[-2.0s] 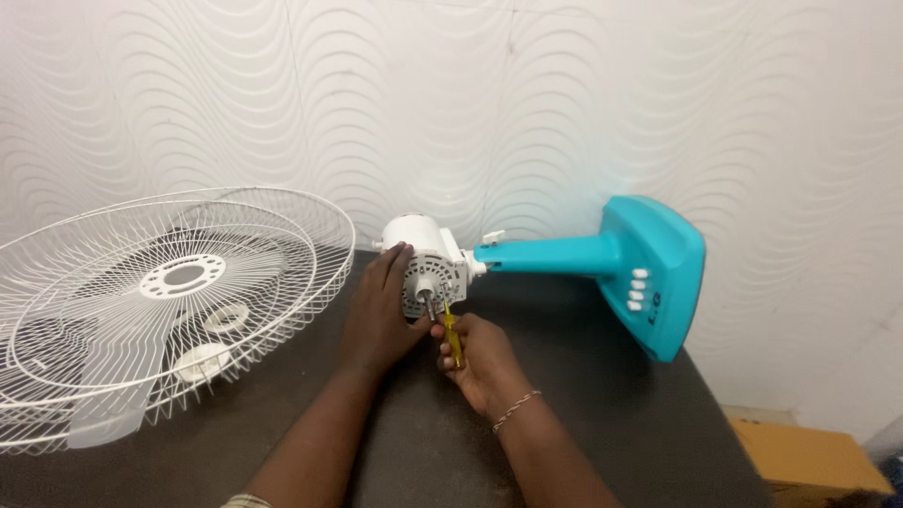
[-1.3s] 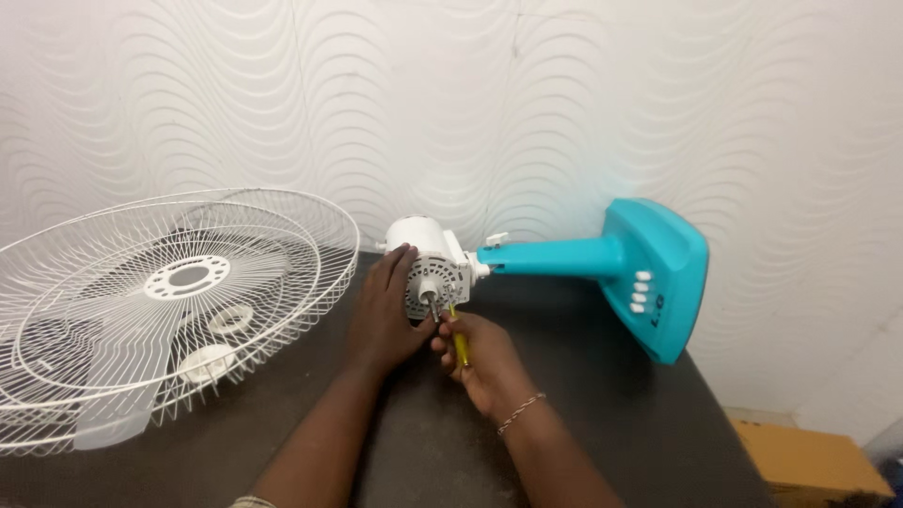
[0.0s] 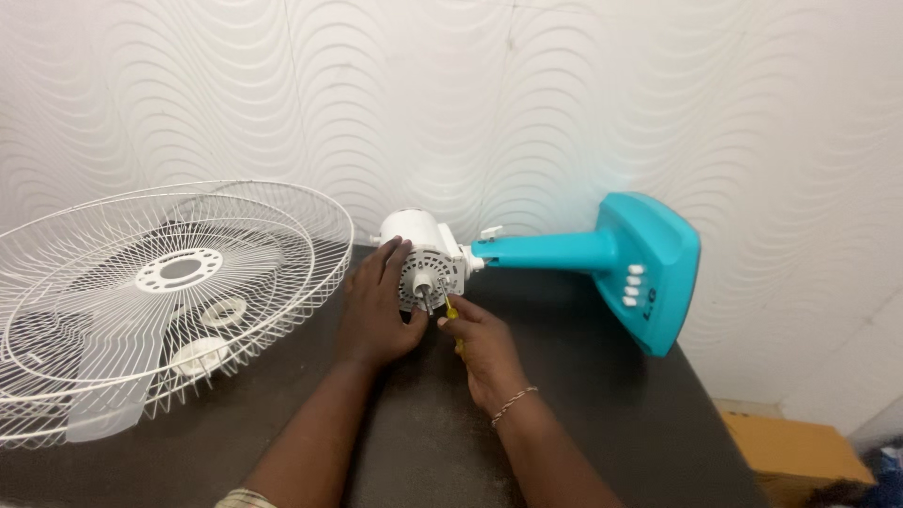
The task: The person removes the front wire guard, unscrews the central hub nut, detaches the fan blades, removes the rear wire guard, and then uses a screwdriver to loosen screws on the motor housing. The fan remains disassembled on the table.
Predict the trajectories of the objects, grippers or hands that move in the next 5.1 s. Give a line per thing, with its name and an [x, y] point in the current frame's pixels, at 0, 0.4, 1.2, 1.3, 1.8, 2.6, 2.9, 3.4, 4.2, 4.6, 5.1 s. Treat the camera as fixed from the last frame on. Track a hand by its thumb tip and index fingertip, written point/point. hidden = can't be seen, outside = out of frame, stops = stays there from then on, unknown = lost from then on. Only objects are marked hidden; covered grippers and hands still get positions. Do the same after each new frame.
yellow-handled screwdriver: [453, 316] [457, 312] [456, 305] [453, 303] [450, 308] [480, 297] stops
left hand: [420, 311]/[404, 241] [418, 309]/[407, 247] [423, 295]/[428, 276] [423, 295]/[428, 274] [421, 292]/[428, 273] [433, 296]/[428, 282] [431, 290]/[425, 271] [434, 275]/[426, 266] stops
right hand: [444, 322]/[447, 299] [444, 318]/[448, 307] [451, 310]/[453, 302] [453, 311]/[452, 305] [447, 314]/[448, 307] [466, 300]/[479, 294] stops

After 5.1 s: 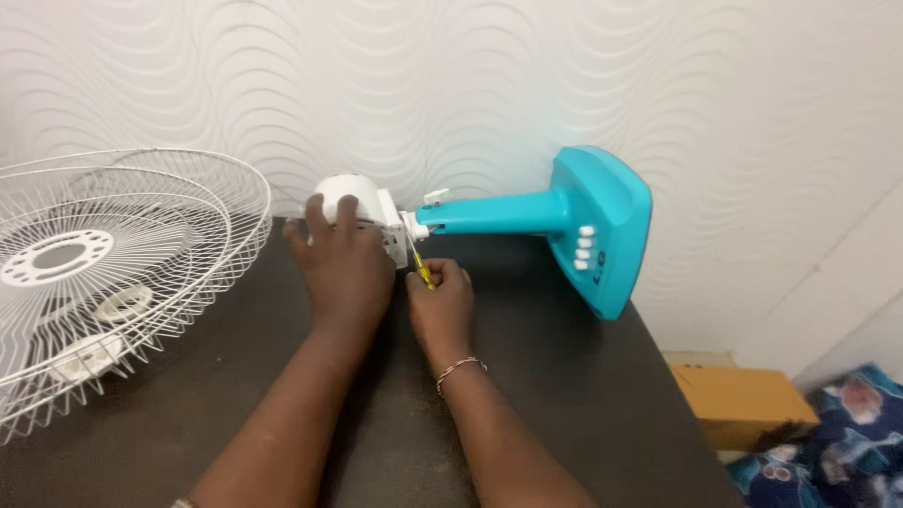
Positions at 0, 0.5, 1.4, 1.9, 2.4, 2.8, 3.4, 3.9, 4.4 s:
yellow-handled screwdriver: [423, 272] [427, 272] [423, 271] [424, 273] [424, 273] [411, 266] [396, 290] [402, 294] [403, 296]
left hand: [375, 251]/[368, 245] [379, 257]/[361, 253] [378, 258]/[362, 251] [367, 257]/[359, 255] [372, 257]/[364, 256] [362, 251]/[361, 246] [359, 258]/[362, 242] stops
right hand: [412, 277]/[424, 272] [413, 278]/[423, 272] [412, 278]/[422, 272] [411, 276]/[422, 273] [411, 277]/[423, 271] [409, 274]/[421, 269] [398, 281]/[388, 290] stops

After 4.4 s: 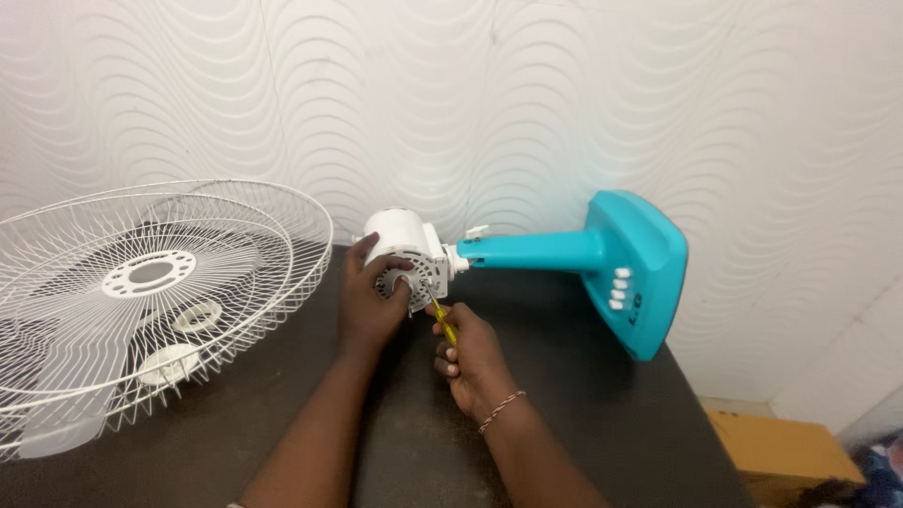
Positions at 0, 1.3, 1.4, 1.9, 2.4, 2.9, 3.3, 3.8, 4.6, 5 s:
yellow-handled screwdriver: [444, 320] [435, 310] [437, 317] [441, 305] [451, 305] [469, 289] [473, 287] [473, 259] [468, 264] [465, 266]
right hand: [450, 315]/[429, 310] [435, 317]/[435, 309] [437, 313]/[431, 312] [439, 312]/[445, 307] [444, 306]/[452, 293] [456, 288]/[479, 274] [477, 275]/[493, 269] [475, 242]/[496, 236] [465, 252]/[486, 236] [466, 255]/[481, 247]

